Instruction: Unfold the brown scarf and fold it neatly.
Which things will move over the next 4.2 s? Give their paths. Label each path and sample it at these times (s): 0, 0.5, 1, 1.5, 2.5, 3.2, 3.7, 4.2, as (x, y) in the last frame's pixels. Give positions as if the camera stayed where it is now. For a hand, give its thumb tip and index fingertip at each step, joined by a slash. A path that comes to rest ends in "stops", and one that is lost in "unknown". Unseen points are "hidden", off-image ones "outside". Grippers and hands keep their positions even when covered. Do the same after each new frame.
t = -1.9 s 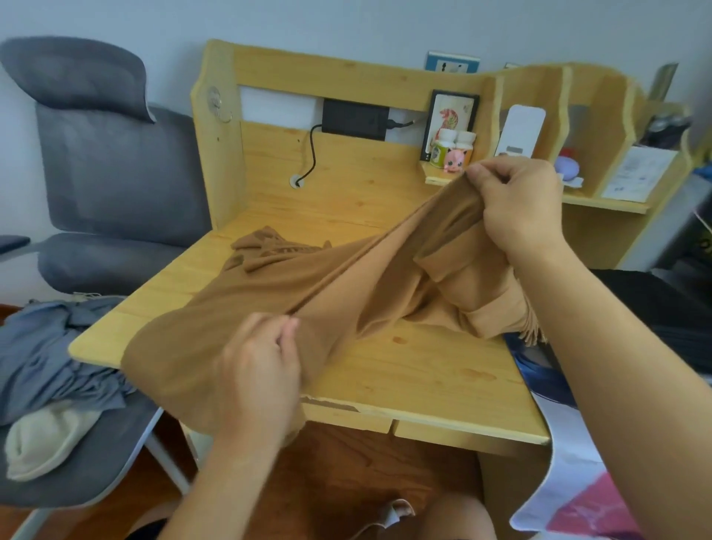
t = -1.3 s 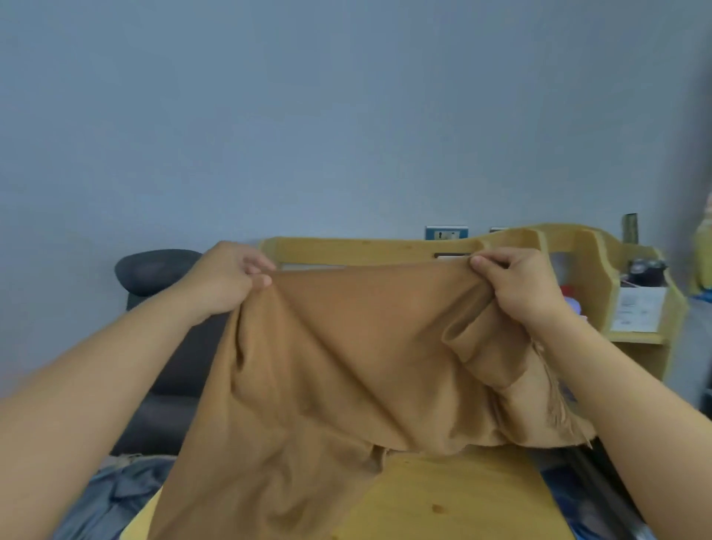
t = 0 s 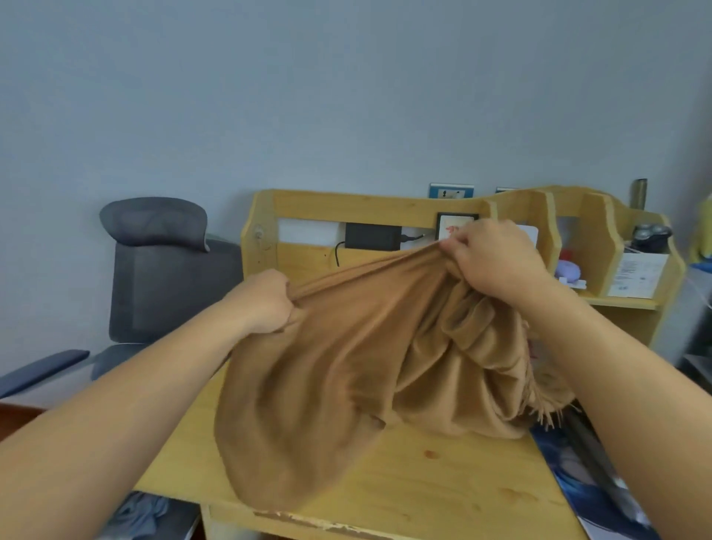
brown fringed scarf: (373, 362) (410, 399) (414, 442) (391, 372) (419, 57) (405, 137) (383, 109) (382, 119)
left hand: (280, 306)/(285, 310) (277, 365)/(288, 367) outside/(259, 539) (303, 282)/(289, 283) outside (267, 41)/(269, 48) outside (166, 58)/(161, 44)
right hand: (443, 236)/(451, 259) (476, 304)/(483, 323) (514, 448)/(518, 454) (511, 297)/(504, 306) outside (462, 11)/(487, 20) outside (422, 114)/(455, 125)

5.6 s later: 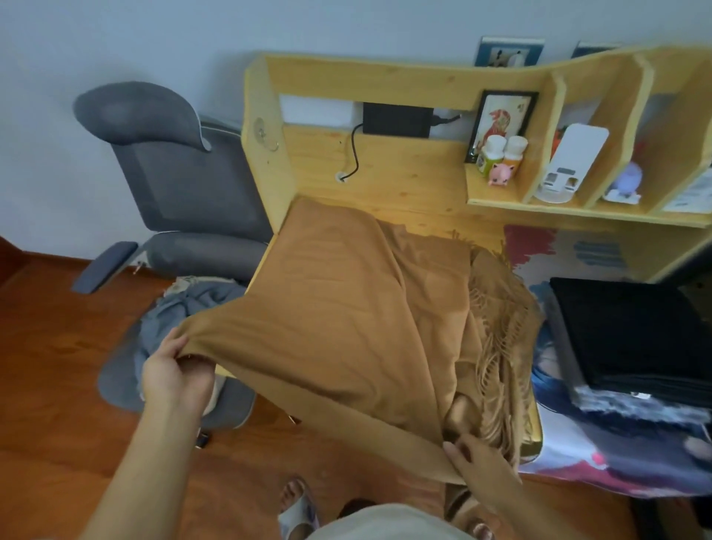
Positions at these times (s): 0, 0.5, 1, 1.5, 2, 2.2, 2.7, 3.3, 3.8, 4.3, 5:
brown fringed scarf: (373, 328) (384, 319) (389, 330) (391, 372) (387, 342) (390, 347) (402, 350) (322, 288) (315, 158) (399, 215) (417, 293)
left hand: (196, 337)/(191, 317) (206, 355)/(206, 347) (250, 281)/(252, 254) (189, 299)/(218, 256) (159, 247)/(197, 256) (154, 208)/(188, 207) (222, 215)/(273, 208) outside/(267, 6) outside outside (328, 89)/(308, 96)
right hand: (437, 446)/(454, 462) (543, 431)/(533, 417) (438, 416)/(422, 405) (327, 315)/(294, 306) (319, 252)/(356, 257) (304, 251)/(353, 245) (379, 293)/(394, 285) (347, 19)/(393, 46) (477, 95)/(432, 75) outside/(703, 13) outside/(705, 130)

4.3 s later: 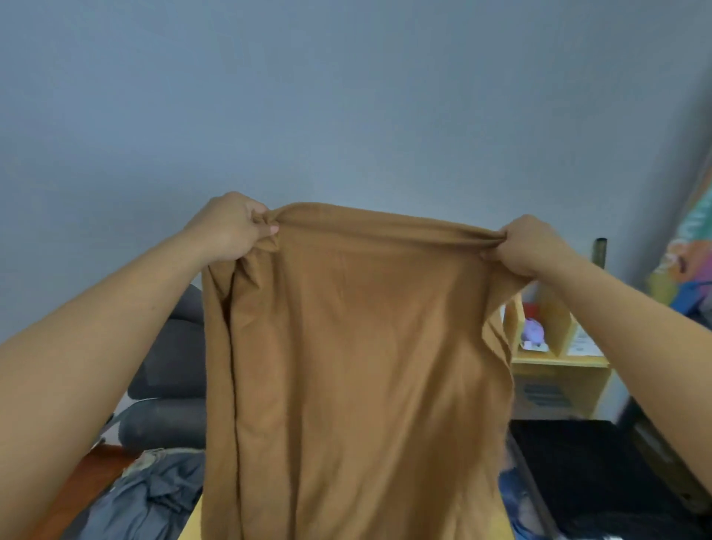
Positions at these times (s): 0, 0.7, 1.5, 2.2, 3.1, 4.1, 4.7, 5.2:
brown fringed scarf: (356, 373) (376, 436) (371, 370) (382, 380) (369, 475) (371, 476) (372, 475) (373, 481)
left hand: (279, 227)/(276, 233) (307, 298)/(295, 300) (236, 244)/(247, 255) (271, 241)/(273, 248) (237, 472)/(239, 469) (243, 483)/(237, 477) (254, 478)/(252, 484) (201, 534)/outside
right hand: (485, 254)/(497, 260) (537, 297)/(531, 310) (524, 264)/(509, 247) (526, 262)/(516, 243) (506, 510)/(483, 497) (498, 502)/(500, 494) outside/(408, 499) outside/(411, 496)

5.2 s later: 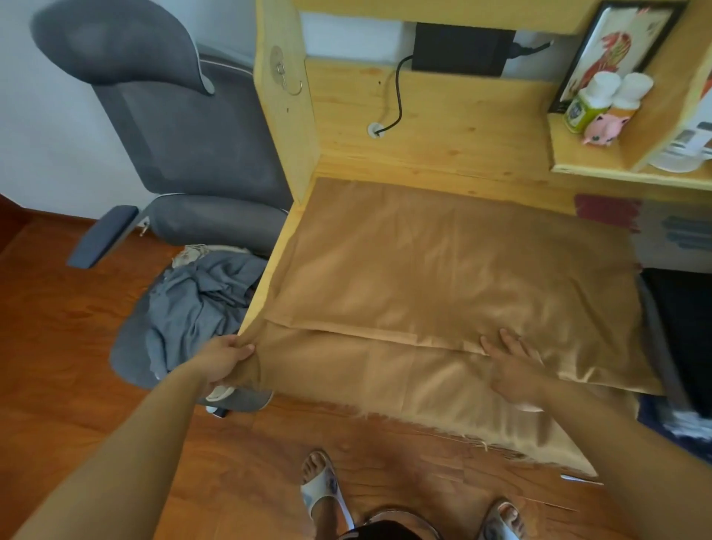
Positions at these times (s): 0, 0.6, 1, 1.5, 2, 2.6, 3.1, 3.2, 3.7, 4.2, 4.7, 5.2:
brown fringed scarf: (445, 317) (452, 315) (451, 319) (456, 322) (450, 318) (450, 320) (387, 285) (379, 283) (375, 296) (407, 301) (389, 288) (422, 291)
left hand: (253, 345)/(253, 349) (262, 351)/(238, 351) (243, 358)/(233, 370) (287, 369)/(285, 373) (257, 368)/(246, 366) (270, 350)/(258, 375) (271, 358)/(278, 378) (248, 357)/(258, 380) (252, 364)/(254, 380) (238, 367)/(244, 387) (245, 369)/(248, 390) (356, 245)/(352, 223)
right hand: (494, 377)/(485, 333) (494, 372)/(487, 334) (499, 377)/(490, 336) (496, 381)/(495, 338) (497, 378)/(491, 336) (494, 363)/(493, 334) (288, 281)/(275, 280) (296, 281)/(284, 283) (271, 277)/(262, 266) (368, 317)/(363, 304) (353, 171)/(364, 162) (488, 286)/(501, 254)

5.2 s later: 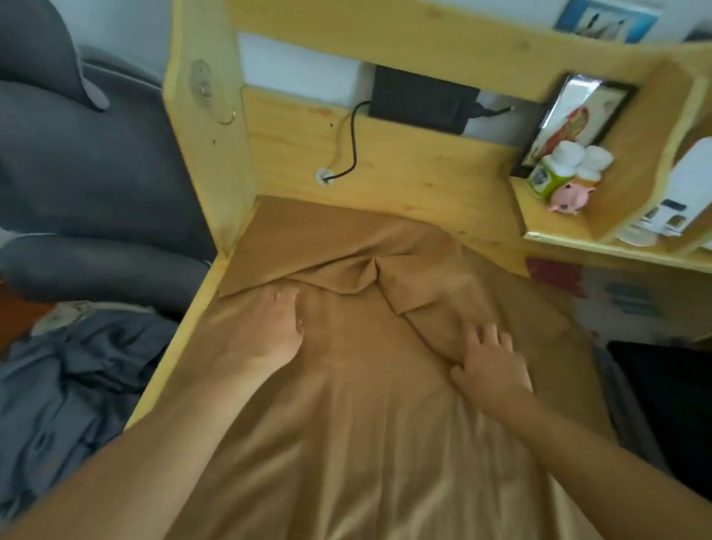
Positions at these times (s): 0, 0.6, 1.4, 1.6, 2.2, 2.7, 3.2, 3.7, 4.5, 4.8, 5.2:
brown fringed scarf: (384, 373) (396, 329) (375, 364) (376, 374) (375, 371) (348, 368) (351, 373) (402, 383) (363, 387) (333, 386) (377, 380)
left hand: (300, 316)/(296, 285) (299, 216)/(300, 211) (188, 435)/(147, 434) (190, 437)/(171, 456) (206, 487)/(225, 456) (136, 433)/(135, 480) (145, 506)/(145, 521) (137, 503)/(124, 528) (134, 519)/outside (103, 511)/(87, 512) (259, 367)/(257, 330)
right hand: (458, 364)/(470, 324) (525, 245)/(528, 237) (370, 351)/(376, 324) (379, 354)/(391, 333) (273, 371)/(270, 359) (234, 373)/(222, 361) (269, 440)/(294, 387) (409, 456)/(429, 419) (232, 370)/(210, 362) (203, 329)/(193, 311) (279, 412)/(293, 372)

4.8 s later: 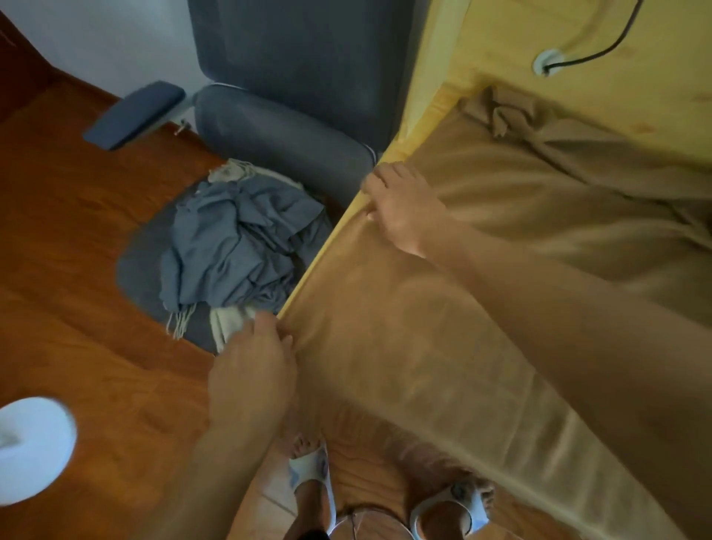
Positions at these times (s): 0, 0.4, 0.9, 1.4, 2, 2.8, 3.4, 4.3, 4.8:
brown fringed scarf: (512, 306) (560, 316) (532, 307) (533, 294) (542, 344) (547, 379) (576, 408) (576, 417) (577, 419)
left hand: (288, 336)/(276, 332) (430, 262)/(428, 227) (493, 196)/(494, 168) (503, 182)/(492, 147) (459, 264)/(441, 232) (512, 327)/(496, 278) (592, 411)/(585, 358) stops
right hand: (378, 210)/(372, 189) (446, 311)/(462, 279) (609, 261)/(629, 245) (620, 251)/(639, 226) (470, 322)/(487, 282) outside outside outside outside

